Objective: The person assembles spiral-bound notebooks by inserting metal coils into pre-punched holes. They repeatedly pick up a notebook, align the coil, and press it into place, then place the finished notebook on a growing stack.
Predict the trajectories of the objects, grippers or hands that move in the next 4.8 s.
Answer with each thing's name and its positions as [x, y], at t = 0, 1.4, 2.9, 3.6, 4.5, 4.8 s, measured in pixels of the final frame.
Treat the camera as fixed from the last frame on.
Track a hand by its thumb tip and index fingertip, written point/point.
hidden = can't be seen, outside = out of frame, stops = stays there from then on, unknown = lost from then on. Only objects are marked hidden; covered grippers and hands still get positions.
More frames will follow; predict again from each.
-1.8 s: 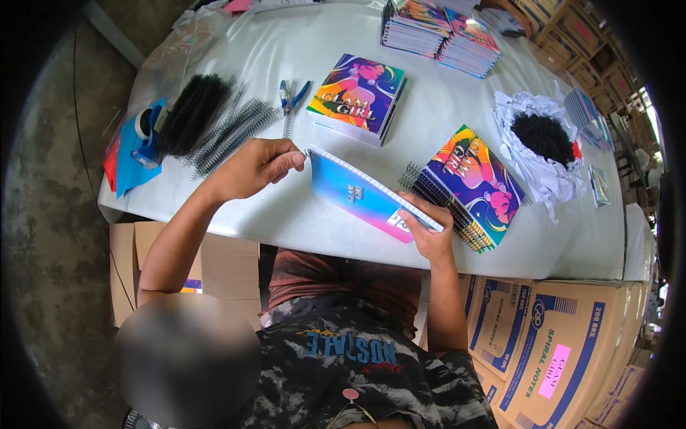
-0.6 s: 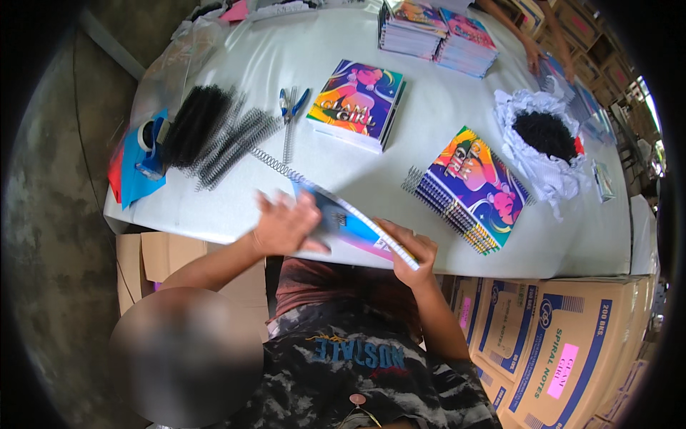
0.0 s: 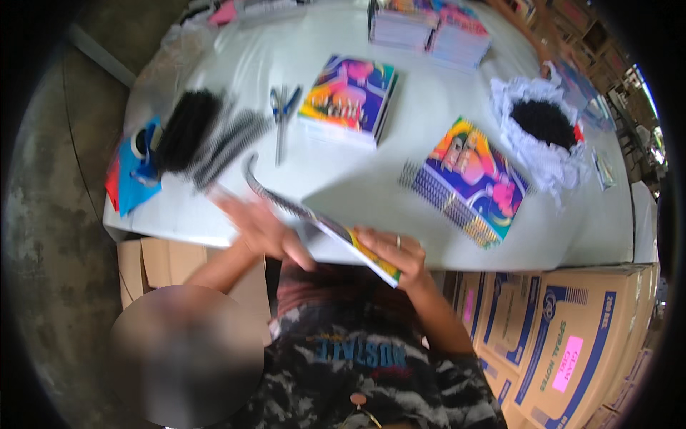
Glam Girl notebook: [345, 238] [331, 211] [480, 177] [479, 166] stops
black spiral coil: [273, 196] [302, 187] [454, 197] [455, 187] stops
left hand: [301, 245]/[248, 182] [358, 280]/[356, 225] [440, 155]/[431, 148] [379, 132]/[379, 99] [346, 113]/[347, 104] [341, 118]/[345, 105]
right hand: [364, 253]/[364, 234] [347, 242]/[345, 211] [494, 223]/[512, 220] [509, 217]/[531, 224] [377, 207]/[398, 173] [377, 206]/[393, 174]

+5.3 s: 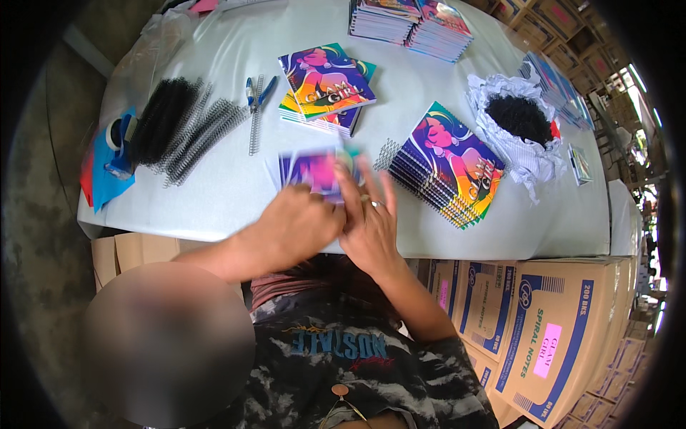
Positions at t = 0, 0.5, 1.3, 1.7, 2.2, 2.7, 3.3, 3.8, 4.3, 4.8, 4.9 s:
Glam Girl notebook: [316, 178] [341, 182] [334, 174] [335, 179] [321, 194] [303, 224] [313, 228] [303, 225] [300, 210] [298, 196] [307, 209]
black spiral coil: hidden hidden [264, 143] [226, 168] [232, 146] [242, 178] [233, 171] [274, 202] [262, 181] [288, 189] [279, 181]
left hand: [325, 211]/[334, 200] [298, 185]/[302, 168] [259, 138]/[262, 152] [260, 137]/[256, 143] [294, 213]/[271, 154] [258, 209]/[211, 151] [302, 250]/[272, 188] [304, 242]/[258, 167] [313, 265]/[297, 221] [320, 290]/[335, 242] [319, 261]/[322, 184]
right hand: [342, 209]/[338, 173] [367, 205]/[373, 190] [374, 186]/[374, 168] [374, 192]/[372, 175] [362, 213]/[355, 192] [333, 239]/[331, 219] [328, 234]/[327, 214] [319, 238]/[313, 214] [322, 228]/[319, 201] [322, 230]/[318, 195] [316, 226]/[307, 194]

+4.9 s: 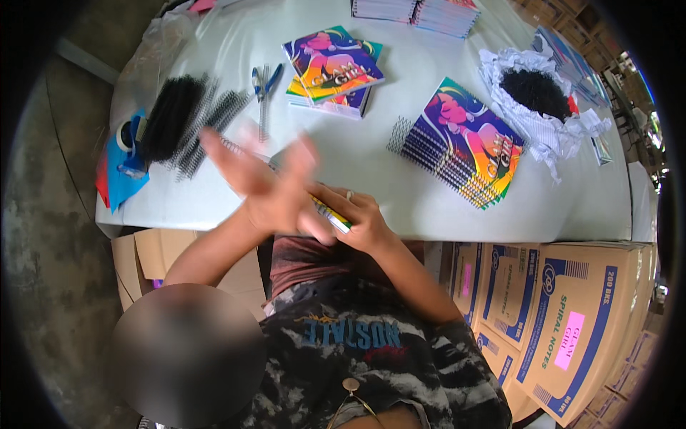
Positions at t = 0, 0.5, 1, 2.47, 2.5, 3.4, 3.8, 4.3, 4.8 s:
Glam Girl notebook: [313, 199] [312, 215] [335, 216] [468, 135] stops
Glam Girl notebook: [332, 64] [332, 64] [332, 64] [323, 93] [330, 89] [341, 179] [339, 178] [339, 177] [334, 186]
black spiral coil: [281, 174] [316, 174] [373, 192] [448, 159] stops
black spiral coil: hidden hidden hidden hidden hidden hidden [203, 115] [262, 153] [234, 174]
left hand: [328, 252]/[321, 173] [290, 193]/[298, 179] [324, 180]/[331, 170] [302, 115]/[319, 98] [302, 109]/[322, 94] [234, 133]/[225, 126] [207, 113]/[200, 110] [259, 151]/[262, 163] [254, 155]/[254, 154]
right hand: [325, 217]/[312, 185] [310, 210]/[317, 154] [341, 191]/[351, 178] [348, 163]/[358, 119] [350, 159]/[362, 113] [380, 193]/[379, 178] [381, 192]/[380, 176] [383, 190]/[379, 171] [378, 197]/[367, 180]

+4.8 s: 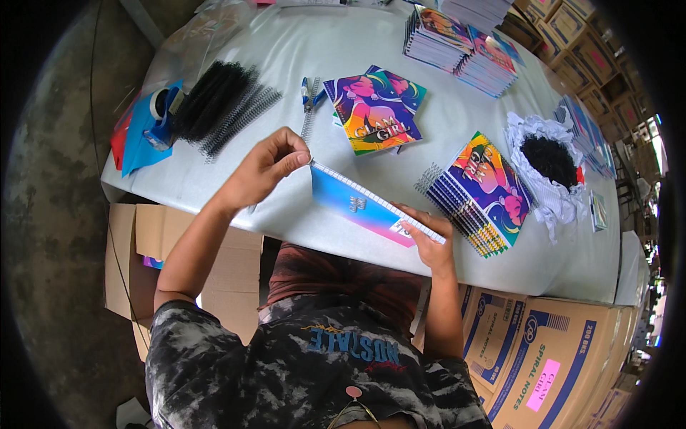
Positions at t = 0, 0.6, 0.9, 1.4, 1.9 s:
Glam Girl notebook: [368, 206] [366, 208] [365, 207] [362, 213] [345, 230]
black spiral coil: [281, 169] [246, 182] [299, 161] [306, 158] [277, 156]
left hand: [307, 157]/[304, 156] [303, 164]/[311, 166] [314, 163]/[316, 143] [327, 180]/[323, 117] [312, 230]/[286, 173]
right hand: [404, 225]/[399, 207] [401, 226]/[397, 209] [402, 226]/[399, 211] [395, 232]/[392, 212] [371, 245]/[372, 227]

